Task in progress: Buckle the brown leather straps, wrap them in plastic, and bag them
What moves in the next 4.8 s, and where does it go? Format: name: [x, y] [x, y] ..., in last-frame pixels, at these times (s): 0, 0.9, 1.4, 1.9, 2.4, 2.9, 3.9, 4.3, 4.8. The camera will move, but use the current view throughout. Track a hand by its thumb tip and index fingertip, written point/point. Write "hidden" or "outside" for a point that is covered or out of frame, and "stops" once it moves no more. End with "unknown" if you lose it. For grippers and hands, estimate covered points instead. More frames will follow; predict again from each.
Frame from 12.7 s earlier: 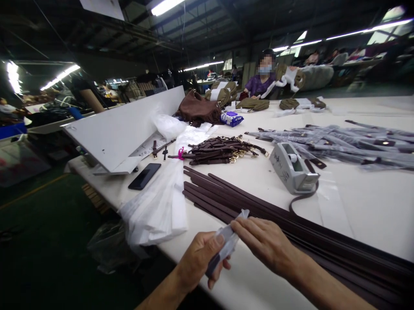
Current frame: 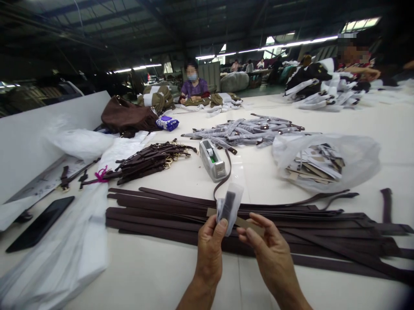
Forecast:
plastic-wrapped brown strap: [226, 213] [215, 251] [212, 254] [212, 251] [210, 250] [211, 250] [205, 245] [186, 216] [184, 213]
small paper strip: [245, 224] [224, 261] [219, 254] [221, 267] [216, 264] [219, 268] [213, 262] [195, 226] [193, 219]
left hand: [225, 220]/[227, 219] [220, 281]/[229, 271] [214, 264]/[217, 248] [218, 279]/[220, 263] [215, 273]/[217, 270] [211, 275]/[215, 272] [208, 268]/[213, 270] [191, 230]/[193, 230] [190, 223]/[188, 220]
right hand: [250, 232]/[250, 220] [232, 271]/[224, 275] [225, 267]/[219, 254] [224, 267]/[224, 275] [223, 264]/[220, 271] [227, 265]/[220, 267] [221, 259]/[217, 261] [218, 155]/[220, 160] [219, 174]/[225, 178]

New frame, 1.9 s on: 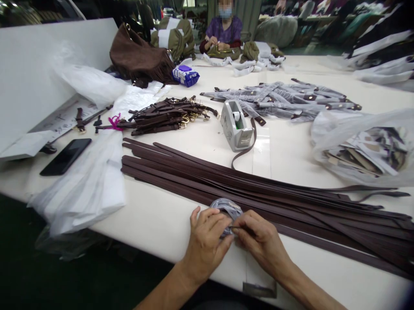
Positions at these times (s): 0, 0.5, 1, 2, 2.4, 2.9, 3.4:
plastic-wrapped brown strap: [226, 213] [224, 211] [225, 212] [221, 206] [204, 177] [202, 173] [209, 177]
small paper strip: [235, 228] [229, 225] [232, 228] [228, 222] [214, 187] [211, 180] [219, 183]
left hand: [230, 237]/[234, 225] [227, 231]/[230, 229] [223, 231]/[229, 231] [222, 226]/[227, 229] [208, 190]/[212, 191] [207, 183]/[206, 181] [215, 189]/[213, 183]
right hand: [238, 229]/[238, 235] [236, 226]/[232, 231] [241, 227]/[233, 228] [239, 222]/[233, 222] [249, 118]/[248, 125] [245, 140]/[251, 146] [223, 190]/[232, 201]

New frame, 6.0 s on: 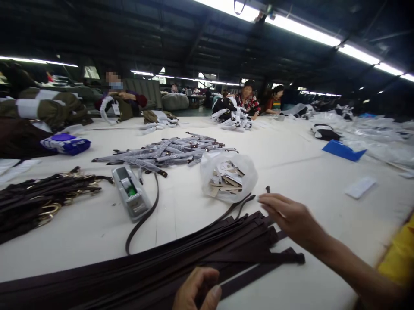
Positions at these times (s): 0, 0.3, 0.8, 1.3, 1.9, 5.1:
right hand: [268, 206]/[262, 202] [210, 187]/[212, 185] [208, 231]/[208, 233] [197, 230]/[192, 232] [210, 246]/[207, 230] unknown

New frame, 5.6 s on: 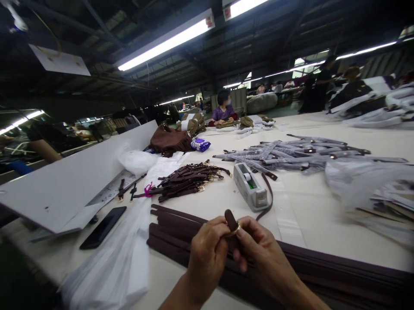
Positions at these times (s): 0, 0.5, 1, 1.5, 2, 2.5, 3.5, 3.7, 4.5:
long brown leather strap: [238, 237] [270, 244] [276, 251] [282, 255] [285, 257] [286, 263] [294, 276] [285, 285] [288, 288]
short brown strap with gold buckle: [219, 241] [245, 297] outside outside outside outside [248, 232] [247, 225] [248, 237]
left hand: [226, 238]/[236, 237] [261, 252]/[253, 251] [264, 261]/[260, 275] [270, 269]/[267, 278] [274, 270]/[267, 279] [279, 273]/[274, 285] [273, 274]/[269, 282] [272, 271]/[270, 272] [272, 279]/[276, 289]
right hand: [238, 227]/[236, 232] [271, 232]/[257, 229] [299, 224]/[280, 222] [291, 240]/[290, 243] [298, 240]/[296, 242] [293, 261]/[290, 259] [271, 278]/[279, 274] [291, 290]/[288, 285] [265, 257]/[282, 272]

